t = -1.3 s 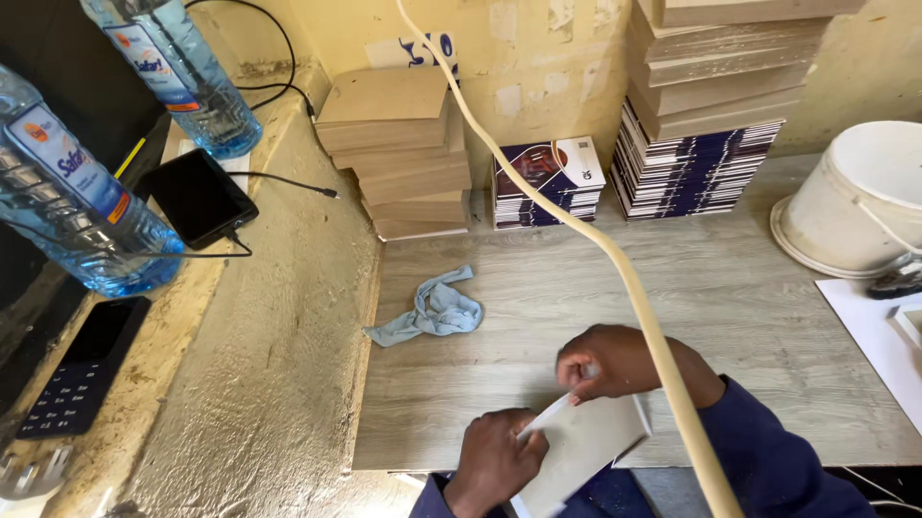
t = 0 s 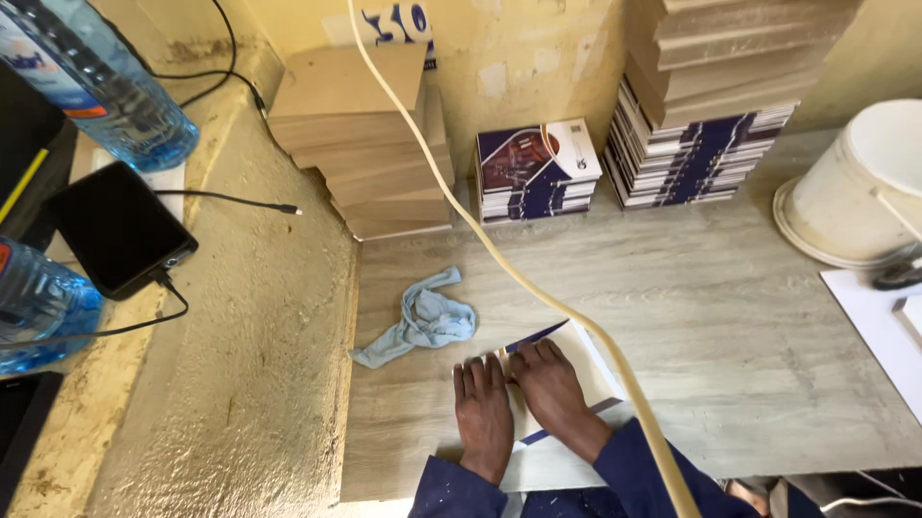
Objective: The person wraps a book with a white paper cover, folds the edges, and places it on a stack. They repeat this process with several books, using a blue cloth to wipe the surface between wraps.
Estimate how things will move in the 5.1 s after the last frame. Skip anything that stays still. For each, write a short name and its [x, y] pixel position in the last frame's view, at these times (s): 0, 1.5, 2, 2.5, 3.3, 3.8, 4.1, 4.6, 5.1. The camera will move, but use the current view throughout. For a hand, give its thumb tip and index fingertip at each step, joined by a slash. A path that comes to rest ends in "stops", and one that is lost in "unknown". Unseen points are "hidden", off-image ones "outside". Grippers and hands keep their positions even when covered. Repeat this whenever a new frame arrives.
blue cloth: [428, 319] [481, 349] [419, 346] [399, 329] stops
cardboard book cover with paper edges: [555, 386] [535, 432] [528, 429] [545, 480] [562, 471] [563, 472] [554, 476] [564, 474] [574, 477]
left hand: [499, 396]/[491, 364] [511, 410]/[502, 388] [519, 409]/[514, 410] outside/[556, 489] [508, 433]/[516, 427] [508, 439]/[508, 428] [499, 436]/[501, 427] [502, 439]/[507, 427] [509, 438]/[521, 448]
right hand: [514, 385]/[519, 374] [539, 385]/[528, 395] [440, 388]/[438, 374] [564, 438]/[572, 444] [602, 422]/[592, 415] [595, 413]/[593, 406] [600, 418]/[591, 422] [606, 415]/[604, 416] [628, 422]/[628, 418]

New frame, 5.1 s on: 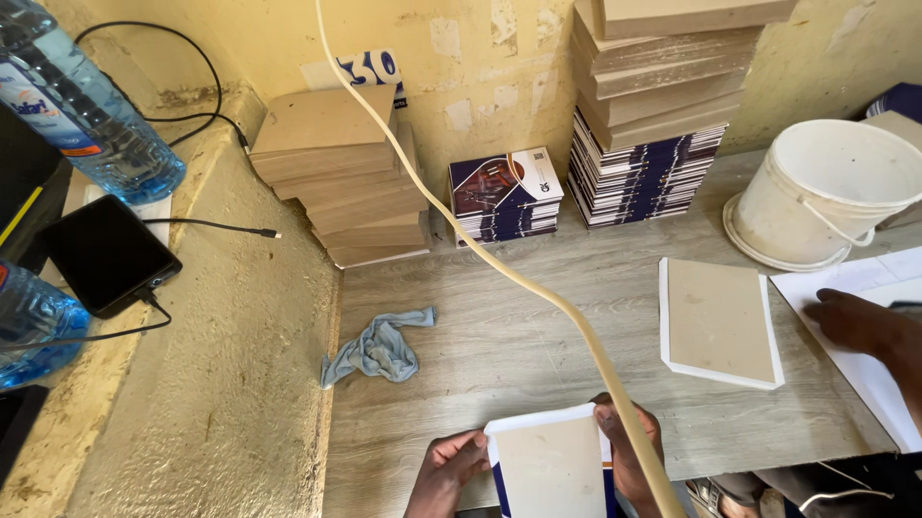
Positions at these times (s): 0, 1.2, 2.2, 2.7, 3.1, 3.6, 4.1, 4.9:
blue cloth: [379, 348] [379, 348] [402, 355] [488, 353] [417, 312] [416, 303] stops
cardboard book cover with paper edges: [552, 479] [517, 446] [501, 451] [501, 455] [505, 455] [518, 475] [517, 461] [541, 467]
left hand: [486, 444]/[498, 453] [465, 385]/[470, 384] [491, 418]/[483, 391] [491, 420]/[485, 411] [523, 455]/[509, 467] [531, 517]/[522, 502] [460, 434]/[463, 457] [477, 446]/[474, 436]
right hand: [601, 421]/[601, 418] [528, 370]/[529, 378] [445, 385]/[440, 385] [530, 396]/[533, 399] [440, 364]/[422, 355] [532, 440]/[517, 415] [545, 402]/[537, 383] [545, 404]/[542, 395]

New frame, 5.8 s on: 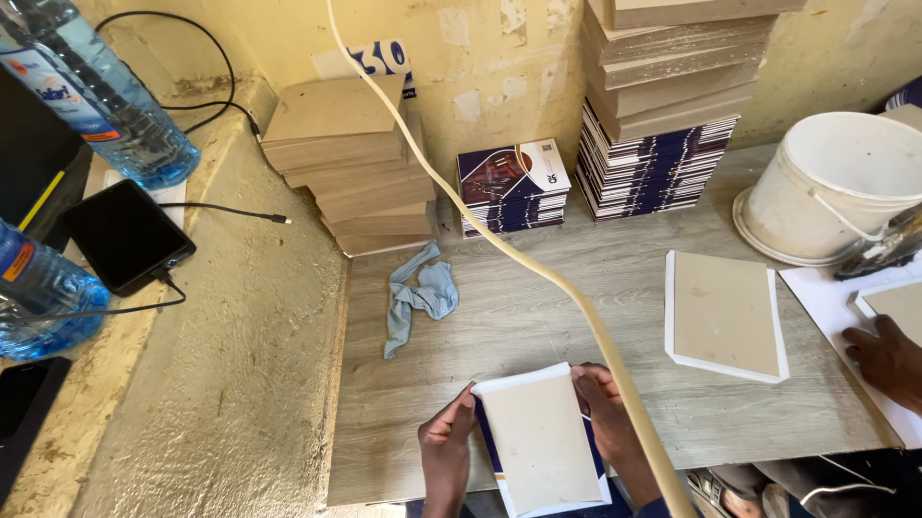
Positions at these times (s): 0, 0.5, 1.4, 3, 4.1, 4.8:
blue cloth: [421, 295] [421, 295] [420, 293] [430, 330] stops
cardboard book cover with paper edges: [540, 442] [532, 461] [513, 437] [574, 424] [516, 173] [516, 173]
cardboard book cover with paper edges: [725, 315] [725, 315] [725, 315] [725, 315] [734, 320] [711, 330]
left hand: [473, 409]/[474, 396] [486, 412]/[478, 428] [493, 409]/[484, 379] [467, 428]/[478, 410] [722, 380]/[721, 394] [676, 423]/[666, 427]
right hand: [575, 380]/[582, 407] [566, 400]/[563, 415] [450, 319]/[429, 310] [623, 436]/[624, 462] [819, 421]/[801, 421] [781, 381]/[777, 381]

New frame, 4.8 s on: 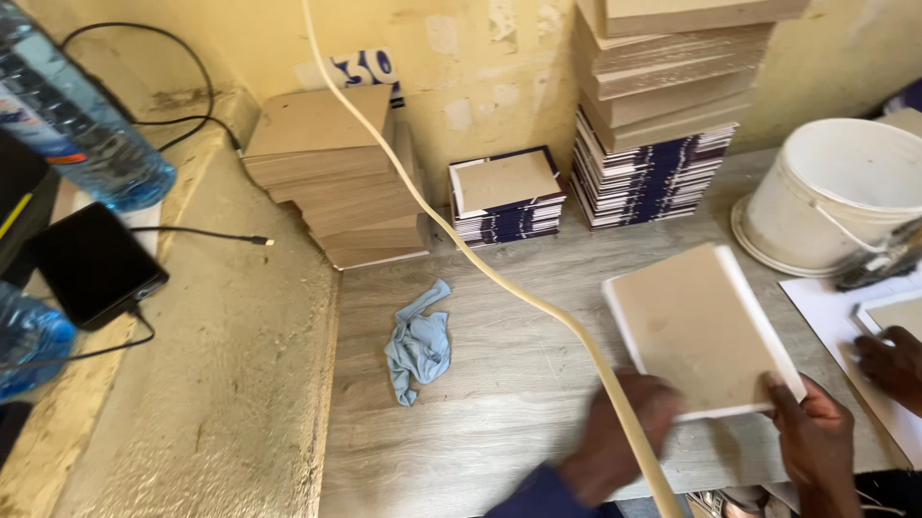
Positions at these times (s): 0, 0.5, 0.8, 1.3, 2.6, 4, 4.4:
cardboard book cover with paper edges: [700, 334] outside [510, 459] [517, 435] [516, 441] [538, 487] [525, 474]
left hand: [666, 435]/[655, 440] outside [451, 443]/[435, 444] [488, 419]/[471, 391] [492, 405]/[492, 392] unknown
right hand: [771, 386]/[767, 386] [468, 478]/[502, 484] [544, 407]/[544, 396] [476, 422]/[489, 394] [529, 404]/[532, 418] [549, 424]/[566, 424] [531, 449]/[527, 418]

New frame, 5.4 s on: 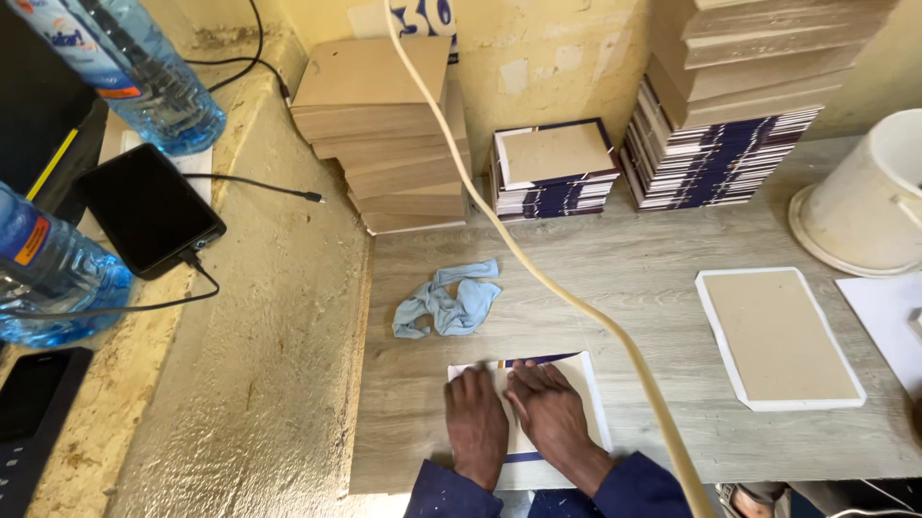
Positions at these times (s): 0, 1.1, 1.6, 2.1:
blue cloth: [449, 302] [504, 332] [486, 328] [440, 334]
cardboard book cover with paper edges: [530, 410] [534, 412] [531, 411] [544, 464]
left hand: [496, 396]/[487, 370] [500, 406]/[501, 370] [510, 410]/[507, 393] [565, 507]/[557, 489]
right hand: [511, 398]/[511, 379] [567, 376]/[578, 381] [530, 363]/[530, 371] [554, 423]/[575, 423]

